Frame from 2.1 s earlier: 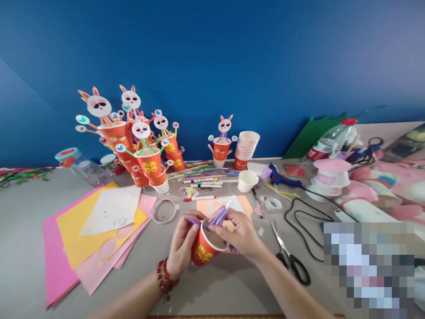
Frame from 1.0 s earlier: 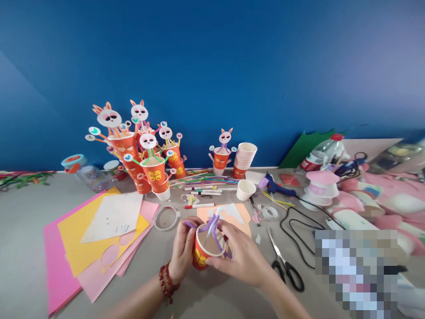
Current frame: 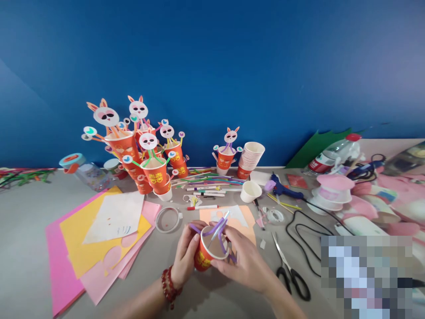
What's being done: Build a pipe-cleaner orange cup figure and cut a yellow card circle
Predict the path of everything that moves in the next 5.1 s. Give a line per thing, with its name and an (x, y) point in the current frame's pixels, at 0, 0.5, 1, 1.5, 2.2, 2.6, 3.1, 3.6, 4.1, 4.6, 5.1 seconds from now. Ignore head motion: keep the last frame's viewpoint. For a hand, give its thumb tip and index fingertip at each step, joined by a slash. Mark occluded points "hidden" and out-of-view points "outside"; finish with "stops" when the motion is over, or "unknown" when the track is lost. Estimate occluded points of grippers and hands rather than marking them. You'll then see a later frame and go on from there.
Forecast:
orange paper cup with purple straw arms: (210, 248) (209, 249) (212, 266) (212, 264) (218, 252) (216, 243) (216, 245) (217, 243) (214, 242) (215, 244) (212, 241)
left hand: (197, 232)/(205, 230) (195, 231)/(202, 230) (203, 241)/(212, 237) (203, 236)/(203, 237) (204, 236)/(203, 237) (205, 237)/(205, 239) (206, 241)/(207, 241) (205, 244)/(210, 243) (203, 249)/(210, 248) stops
right hand: (216, 261)/(212, 227) (215, 261)/(210, 229) (229, 265)/(213, 230) (222, 256)/(217, 222) (239, 238)/(236, 223) (214, 243)/(211, 240) (214, 244)/(213, 243) (216, 243)/(213, 244) (214, 244)/(212, 250) (213, 244)/(210, 247) (215, 243)/(211, 246)

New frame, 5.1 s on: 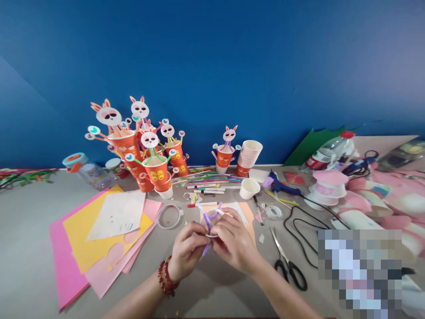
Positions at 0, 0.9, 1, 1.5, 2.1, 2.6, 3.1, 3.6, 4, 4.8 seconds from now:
left hand: (205, 242)/(212, 243) (206, 240)/(211, 240) (207, 240)/(210, 237) (219, 264)/(208, 217) (202, 237)/(206, 215) (199, 233)/(192, 216) (212, 243)/(217, 243) (211, 244)/(218, 244) (213, 243)/(224, 237) (214, 240)/(223, 238)
right hand: (215, 236)/(211, 238) (216, 235)/(213, 238) (215, 235)/(213, 240) (216, 231)/(218, 237) (245, 221)/(238, 216) (232, 234)/(225, 229) (229, 247)/(221, 247) (228, 249)/(223, 251) (226, 247)/(225, 249) (223, 243)/(220, 245)

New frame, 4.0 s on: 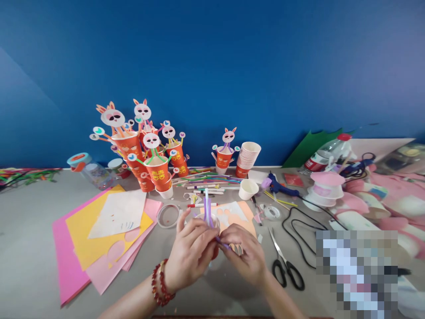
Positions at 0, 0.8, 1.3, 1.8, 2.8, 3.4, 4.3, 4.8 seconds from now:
orange paper cup with purple straw arms: (211, 235) (207, 226) (208, 223) (208, 224) (209, 223) (209, 224) (210, 229) (213, 233)
left hand: (211, 241)/(221, 234) (212, 237)/(220, 235) (213, 234)/(220, 236) (212, 235)/(219, 234) (211, 234)/(218, 237) (214, 235)/(223, 236) (209, 239)/(221, 225) (209, 239)/(222, 227)
right hand: (224, 244)/(222, 246) (221, 241)/(218, 242) (222, 244)/(217, 247) (221, 240)/(216, 239) (221, 239)/(217, 244) (221, 238)/(219, 240) stops

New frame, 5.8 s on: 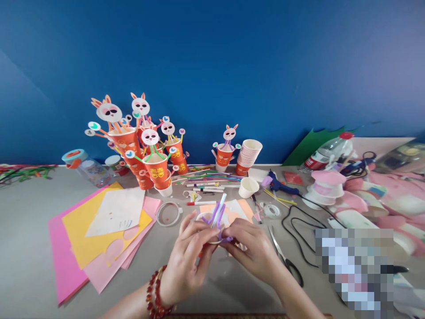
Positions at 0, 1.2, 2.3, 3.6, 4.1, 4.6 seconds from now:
orange paper cup with purple straw arms: (214, 234) (204, 228) (213, 231) (210, 233) (204, 236) (202, 242)
left hand: (210, 243)/(223, 232) (209, 245)/(204, 218) (184, 221)/(190, 221) (185, 216)/(187, 217) (180, 219)/(184, 219) (181, 220)/(185, 222)
right hand: (223, 241)/(224, 242) (221, 244)/(223, 215) (223, 243)/(216, 221) (220, 241)/(216, 222) (224, 234)/(221, 210) (211, 246)/(212, 232)

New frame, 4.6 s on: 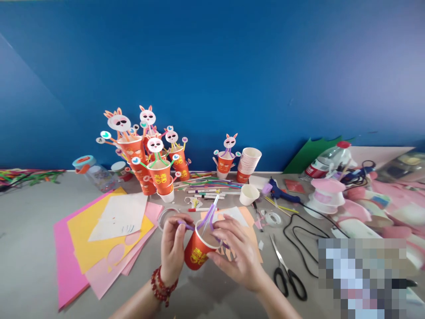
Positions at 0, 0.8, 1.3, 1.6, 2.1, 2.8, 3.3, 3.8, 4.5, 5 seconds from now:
orange paper cup with purple straw arms: (201, 246) (220, 257) (220, 255) (221, 256) (220, 256) (216, 251) (218, 255) (218, 254) stops
blue hot glue gun: (282, 193) (282, 193) (282, 193) (282, 193) (282, 193) (282, 193) (282, 193) (280, 190) (278, 187) (296, 178)
left hand: (181, 224)/(185, 226) (204, 249)/(213, 235) (204, 243)/(212, 244) (204, 245)/(213, 248) (200, 244)/(210, 244) (202, 242)/(210, 241) (203, 239)/(208, 239) (203, 236)/(207, 237) (203, 236)/(207, 237) (205, 238)/(211, 240)
right hand: (211, 251)/(212, 236) (236, 245)/(230, 243) (235, 243)/(228, 242) (235, 245)/(227, 245) (236, 243)/(228, 243) (239, 233)/(233, 221) (286, 197)/(284, 191) unknown

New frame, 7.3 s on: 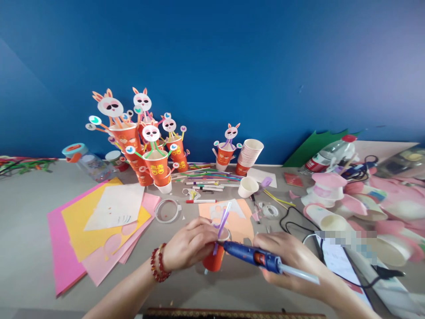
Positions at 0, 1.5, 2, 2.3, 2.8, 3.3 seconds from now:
blue hot glue gun: (251, 255) (256, 258) (285, 251) (311, 222) (295, 187) (276, 184)
left hand: (213, 245)/(224, 239) (211, 244)/(221, 238) (209, 241)/(212, 233) (206, 241)/(208, 232) stops
right hand: (257, 267)/(268, 264) (261, 272)/(264, 263) (279, 257)/(272, 248) (299, 226)/(290, 223) (296, 194)/(295, 190) (278, 188)/(282, 183)

